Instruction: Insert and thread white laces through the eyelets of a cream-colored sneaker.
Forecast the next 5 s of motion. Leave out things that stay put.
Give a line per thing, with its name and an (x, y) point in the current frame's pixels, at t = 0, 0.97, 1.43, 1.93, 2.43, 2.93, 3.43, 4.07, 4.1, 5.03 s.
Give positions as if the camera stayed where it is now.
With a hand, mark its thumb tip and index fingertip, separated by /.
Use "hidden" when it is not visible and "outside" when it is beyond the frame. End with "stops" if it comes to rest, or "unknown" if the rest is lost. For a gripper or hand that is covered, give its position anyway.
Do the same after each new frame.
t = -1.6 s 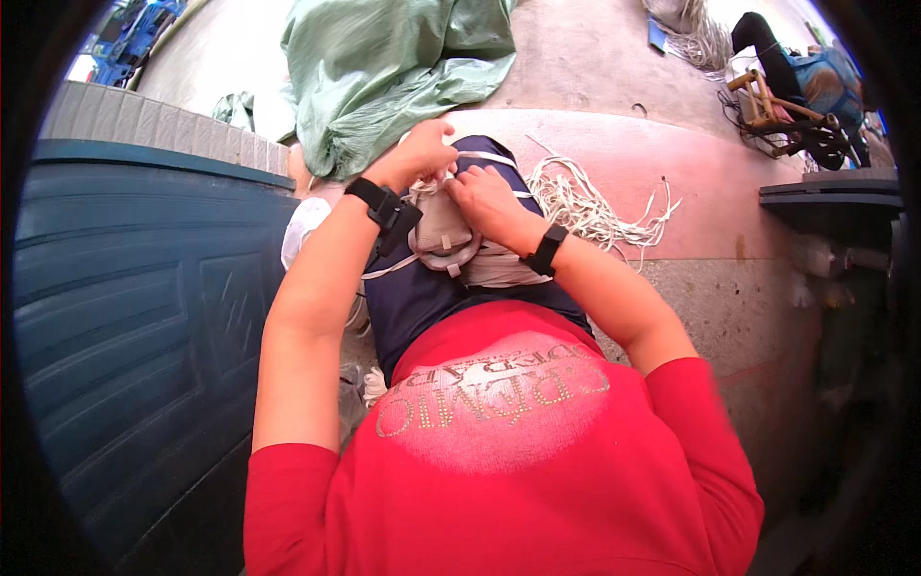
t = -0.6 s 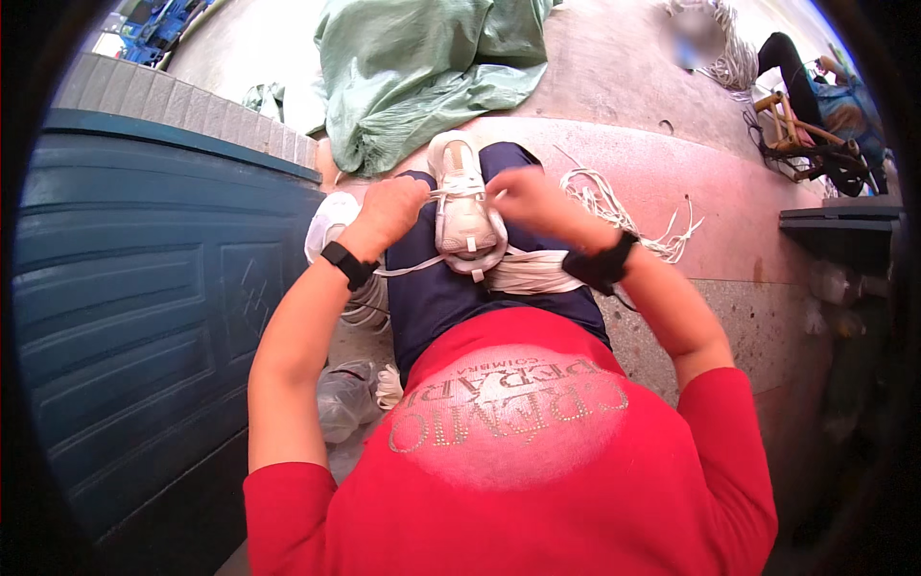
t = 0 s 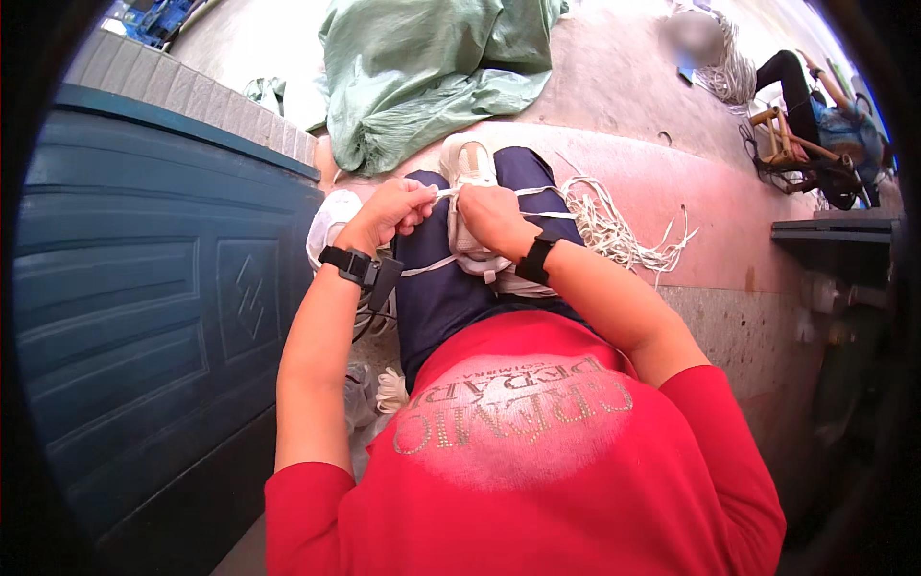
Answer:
cream-colored sneaker: (472, 206) (507, 208) (507, 208) (507, 208) (507, 208) (493, 202) (480, 201) (481, 201) (482, 201) (495, 215)
white shoelace: (452, 192) (503, 180) (539, 173) (495, 193) (474, 198) (472, 196) (473, 193) (474, 192) (475, 192) (491, 192)
left hand: (434, 190)/(426, 205) (408, 118)/(421, 133) (568, 184)/(571, 176) (109, 234)/(110, 249) (377, 205)/(380, 213) (432, 212)/(432, 212) (443, 209)/(440, 209) (443, 206)/(443, 206) (446, 206)/(445, 207) (481, 196)/(472, 191)

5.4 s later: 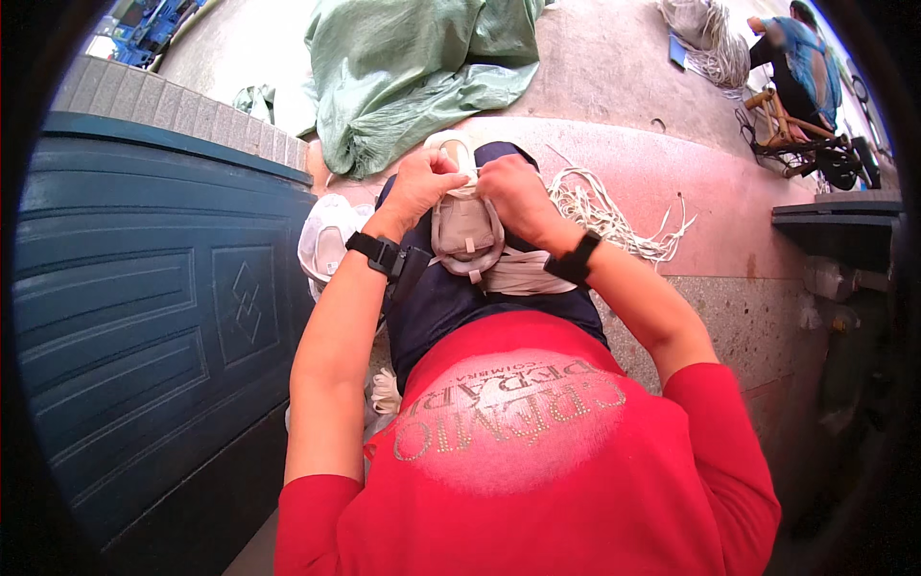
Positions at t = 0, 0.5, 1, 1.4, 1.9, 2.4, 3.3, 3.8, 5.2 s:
white shoelace: (463, 187) (484, 197) (460, 196) (443, 193) (454, 196) (453, 194) (453, 195) (458, 196) (436, 201)
left hand: (463, 178)/(455, 176) (447, 192)/(443, 190) (435, 183)/(435, 183) (413, 185)/(412, 169) (441, 206)/(441, 204) (450, 204)/(450, 197) (442, 206)/(439, 207) (443, 206)/(444, 198) (238, 191)/(239, 187)
right hand: (497, 183)/(492, 184) (807, 132)/(808, 147) (479, 212)/(480, 211) (477, 211)/(478, 209) (476, 211)/(475, 210) (466, 206)/(458, 192) (470, 195)/(465, 196) (470, 193)/(466, 200) (685, 202)/(682, 195)

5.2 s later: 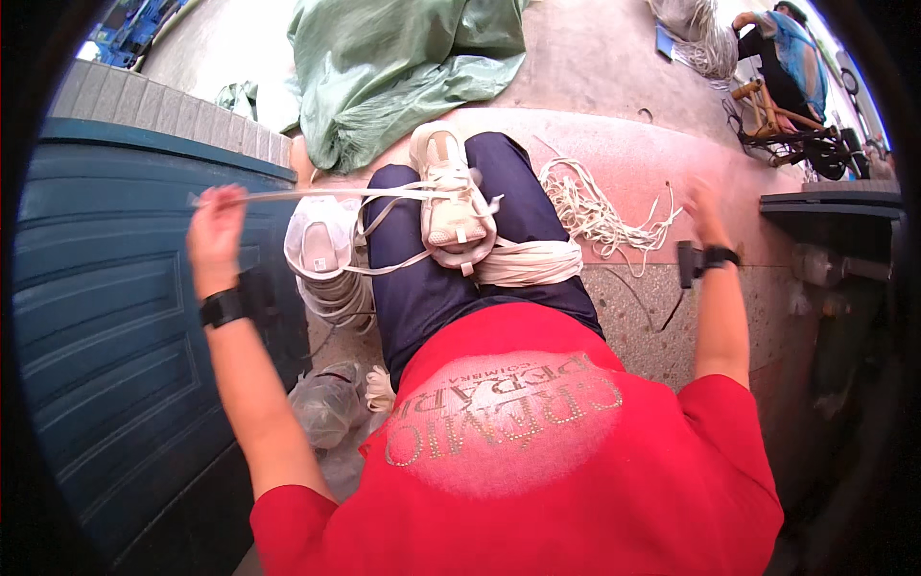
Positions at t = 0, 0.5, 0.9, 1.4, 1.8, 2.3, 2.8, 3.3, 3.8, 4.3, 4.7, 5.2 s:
white shoelace: (432, 190) (444, 191) (456, 192) (457, 194) (461, 189) (459, 186) (444, 185) (453, 182) (474, 183) (468, 190) (452, 188) (438, 191)
left hand: (230, 179)/(231, 175) (195, 199)/(202, 195) (168, 252)/(173, 244) (188, 233)/(193, 228) (424, 180)/(422, 183) (441, 184)/(429, 196) (422, 187)/(419, 200) (428, 183)/(426, 193) (466, 186)/(463, 180) (454, 185)/(464, 177) (436, 181)/(432, 174) (86, 174)/(99, 150)
right hand: (683, 196)/(680, 189) (494, 213)/(496, 211) (640, 197)/(633, 201) (728, 230)/(725, 235) (660, 152)/(659, 162) (495, 205)/(490, 195) (473, 193)/(461, 185) (481, 189)/(475, 177) (487, 180)/(488, 168) (466, 186)/(459, 175) (466, 190)/(463, 185) (476, 180)/(477, 170)

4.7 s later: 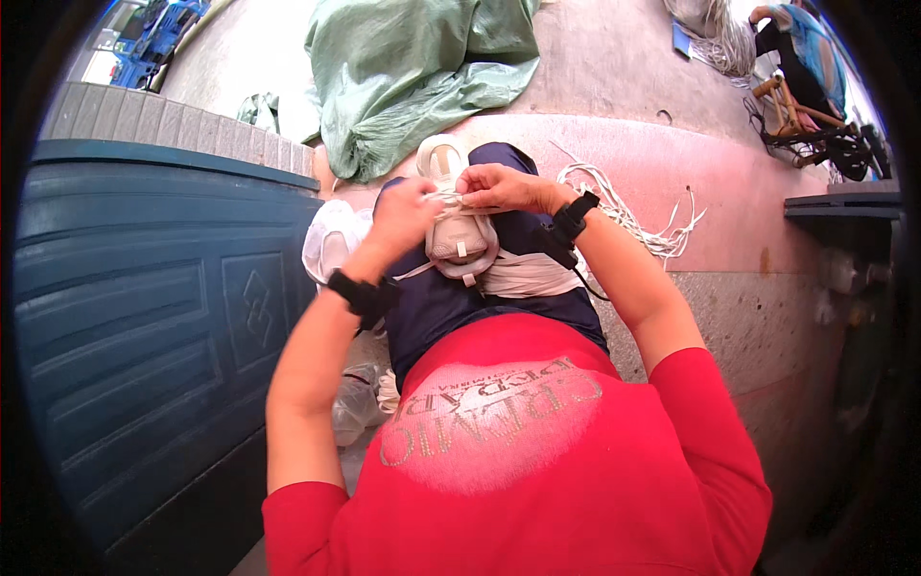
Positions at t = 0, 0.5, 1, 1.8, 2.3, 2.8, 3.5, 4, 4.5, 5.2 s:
white shoelace: (450, 202) (429, 208) (452, 207) (457, 207) (457, 202) (455, 198) (457, 201) (476, 188) (476, 208) (454, 191)
left hand: (434, 195)/(431, 189) (104, 205)/(115, 182) (404, 238)/(411, 231) (422, 216)/(422, 216) (414, 217)/(415, 218) (420, 218)/(421, 222) (426, 217)/(422, 216) (488, 175)/(488, 153) (472, 181)/(474, 171) (412, 214)/(409, 214)
right hand: (465, 203)/(462, 198) (475, 192)/(476, 182) (632, 170)/(616, 159) (533, 242)/(528, 238) (499, 208)/(500, 208) (495, 212)/(493, 208) (495, 212)/(494, 207) (488, 222)/(486, 217) unknown

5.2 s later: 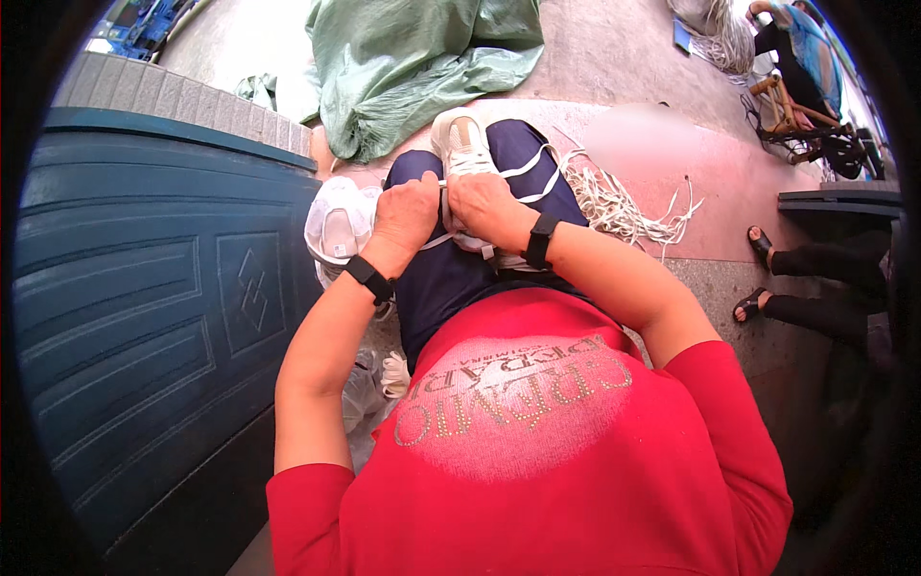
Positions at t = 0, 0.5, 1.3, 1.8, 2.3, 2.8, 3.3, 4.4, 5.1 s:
left hand: (425, 190)/(422, 189) (452, 168)/(448, 156) (256, 153)/(261, 157) (428, 199)/(435, 201) (431, 197)/(430, 197) (436, 196)/(433, 199) (430, 208)/(425, 206) (458, 155)/(456, 156) (433, 189)/(438, 179)

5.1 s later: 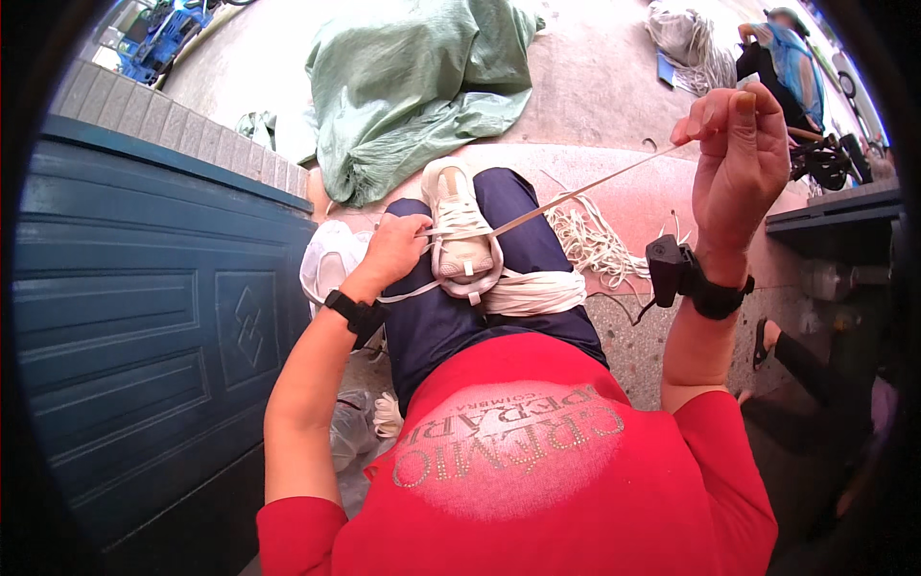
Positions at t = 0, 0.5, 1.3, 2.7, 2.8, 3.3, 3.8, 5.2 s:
cream-colored sneaker: (460, 229) (462, 228) (458, 226) (464, 228) (462, 229) (464, 229) (463, 227) (497, 235)
white shoelace: (462, 222) (462, 222) (448, 230) (461, 225) (459, 226) (463, 227) (465, 227) (498, 232)
left hand: (423, 237)/(427, 227) (428, 242)/(428, 237) (407, 235)/(411, 233) (424, 250)/(423, 261) (419, 252)/(418, 256) (424, 254)/(424, 253) (438, 251)/(432, 251) (334, 268)/(321, 263)
right hand: (747, 105)/(734, 87) (543, 161)/(536, 156) (465, 246)/(477, 251) (508, 237)/(507, 237) (504, 240)/(504, 239) (494, 240)/(504, 238) (495, 243)/(506, 242) (593, 258)/(595, 247)

